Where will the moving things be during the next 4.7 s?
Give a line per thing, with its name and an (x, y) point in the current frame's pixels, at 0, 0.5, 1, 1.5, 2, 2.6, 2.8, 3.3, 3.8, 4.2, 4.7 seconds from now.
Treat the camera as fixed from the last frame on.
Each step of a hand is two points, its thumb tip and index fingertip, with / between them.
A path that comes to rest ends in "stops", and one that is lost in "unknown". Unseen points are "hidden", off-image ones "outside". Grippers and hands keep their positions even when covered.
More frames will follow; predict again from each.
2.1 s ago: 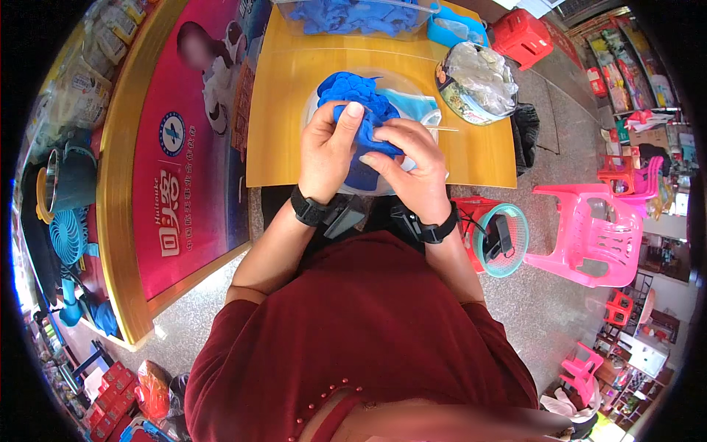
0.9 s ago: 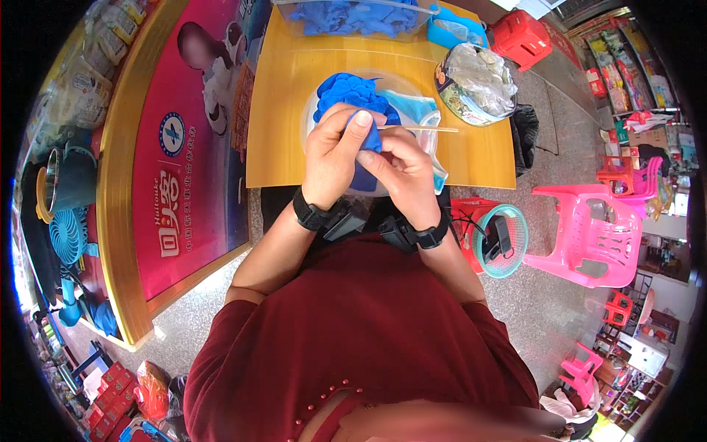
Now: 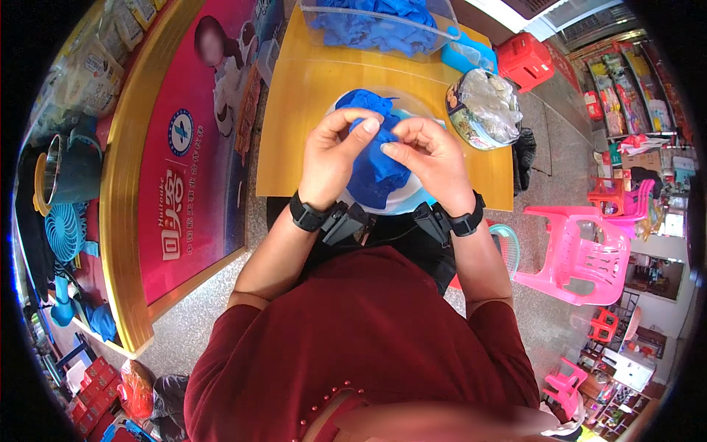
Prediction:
blue fabric piece: (383, 155) (440, 11) hidden hidden hidden hidden hidden hidden hidden hidden hidden
blue fabric piece: hidden hidden (362, 118) (388, 115) (399, 124) (404, 138) (400, 142) (388, 149) (389, 147) (390, 144) (389, 152)
left hand: (372, 125)/(377, 118) (340, 105)/(342, 90) (332, 103)/(339, 98) (349, 109)/(354, 106) (378, 127)/(357, 96) (386, 139)/(377, 108) (386, 140)/(377, 109) (385, 137)/(375, 109) (381, 146)/(379, 113) (380, 142)/(375, 108) (385, 141)/(392, 119)
right hand: (386, 145)/(394, 145) (447, 5)/(453, 10) (396, 89)/(400, 84) (418, 108)/(414, 102) (430, 128)/(422, 127) (417, 133)/(412, 142) (411, 138)/(410, 142) (382, 155)/(388, 153) (395, 147)/(395, 150) (402, 141)/(400, 147) (401, 140)/(401, 145)

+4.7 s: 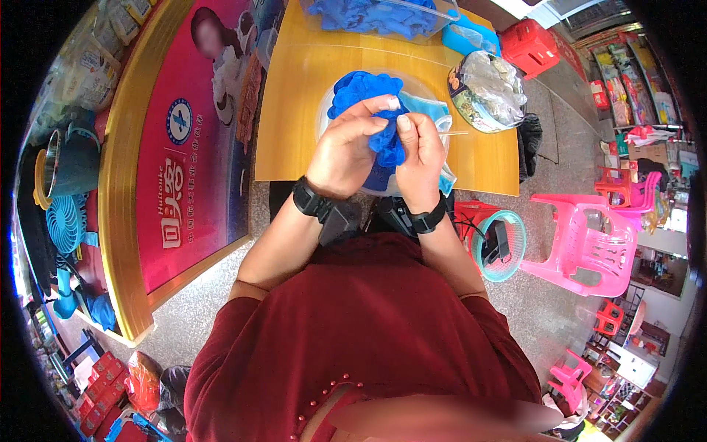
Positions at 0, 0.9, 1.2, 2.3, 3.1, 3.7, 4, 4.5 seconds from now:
blue fabric piece: (386, 130) (385, 126) (386, 126) (388, 151) (359, 108) (335, 98) (358, 106) (367, 101)
thin wooden stick: (449, 133) (449, 133) (449, 133) hidden (395, 137) (393, 123) (393, 137) (394, 131)
left hand: (382, 120)/(390, 98) (380, 126)/(382, 103) (386, 132)/(391, 110) (391, 133)/(402, 127) (349, 91)/(366, 85) (334, 83)/(343, 77) (360, 94)/(367, 87) (378, 109)/(373, 125)
right hand: (400, 120)/(400, 125) (394, 138)/(396, 134) (398, 135)/(401, 132) (418, 124)/(413, 124) (405, 137)/(411, 125) (413, 140)/(412, 132) (398, 142)/(397, 136) (395, 134)/(390, 130)

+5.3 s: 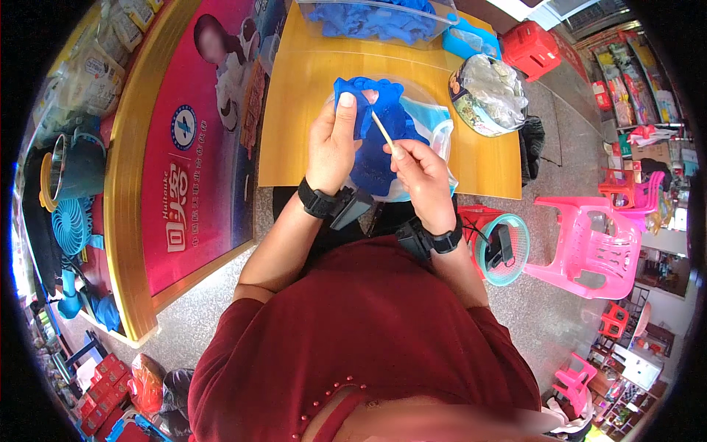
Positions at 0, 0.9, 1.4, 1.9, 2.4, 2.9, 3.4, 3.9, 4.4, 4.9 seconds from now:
blue fabric piece: (356, 102) (369, 111) (350, 104) (344, 98) (379, 100) (377, 102) (380, 112) (358, 111) (353, 108) (366, 118)
thin wooden stick: (388, 138) (385, 150) (381, 139) (388, 141) (399, 137) (410, 132) (405, 140) (393, 139) (386, 145) (393, 151)
left hand: (352, 95)/(372, 99) (370, 113)/(387, 107) (351, 96)/(363, 97) (345, 93)/(364, 86) (363, 102)/(370, 91) (366, 106)/(365, 111) (389, 126)/(386, 131) (350, 99)/(369, 99) (357, 100)/(365, 95) (375, 113)/(379, 108)
right hand: (397, 150)/(388, 148) (395, 148)/(378, 152) (393, 150)/(380, 150) (402, 152)/(390, 153) (405, 152)/(401, 143) (417, 145)/(410, 139) (411, 144)/(404, 138) (403, 148)/(391, 148) (400, 159)/(388, 160) (402, 154)/(389, 154)

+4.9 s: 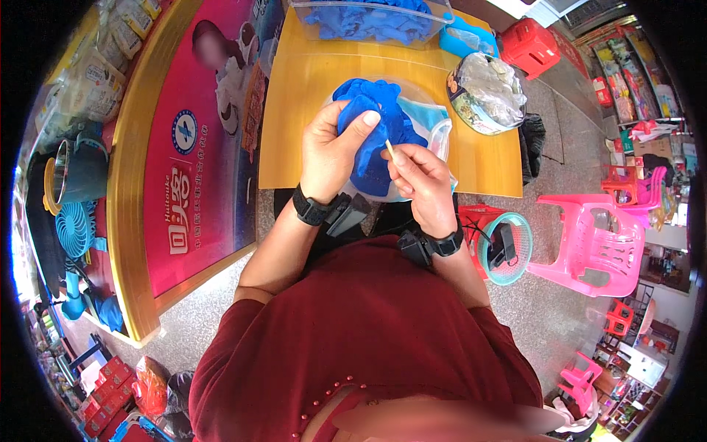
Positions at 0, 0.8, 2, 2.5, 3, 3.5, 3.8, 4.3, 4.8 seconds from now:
blue fabric piece: (362, 119) (371, 114) (380, 126) (369, 119) (376, 134) stops
left hand: (371, 114)/(375, 109) (365, 110)/(372, 96) (369, 114)/(371, 120) (374, 108)/(379, 104) (367, 111)/(377, 108) (364, 109)/(365, 97) (359, 111)/(365, 108) (362, 109)/(369, 104) (384, 122)/(384, 121)
right hand: (400, 154)/(386, 154) (398, 156)/(387, 156) (396, 145)/(386, 148) (405, 150)/(393, 151) (396, 156)/(389, 150) (392, 157)/(388, 153) (389, 158)/(392, 148) (397, 152)/(387, 150) (399, 159)/(401, 149)

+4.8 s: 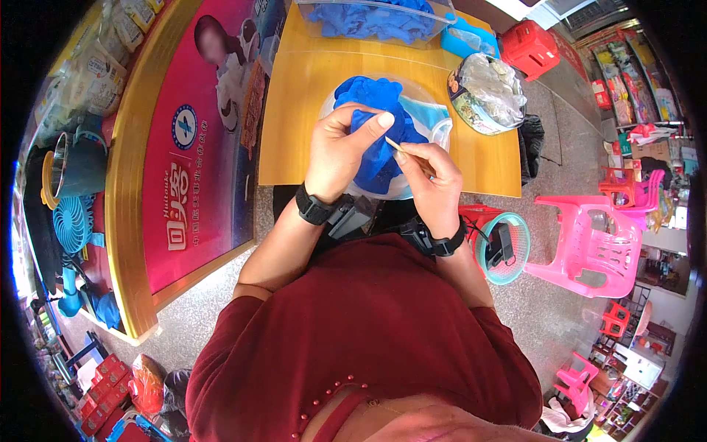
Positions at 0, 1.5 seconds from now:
left hand: (387, 120)/(387, 119) (363, 104)/(362, 102)

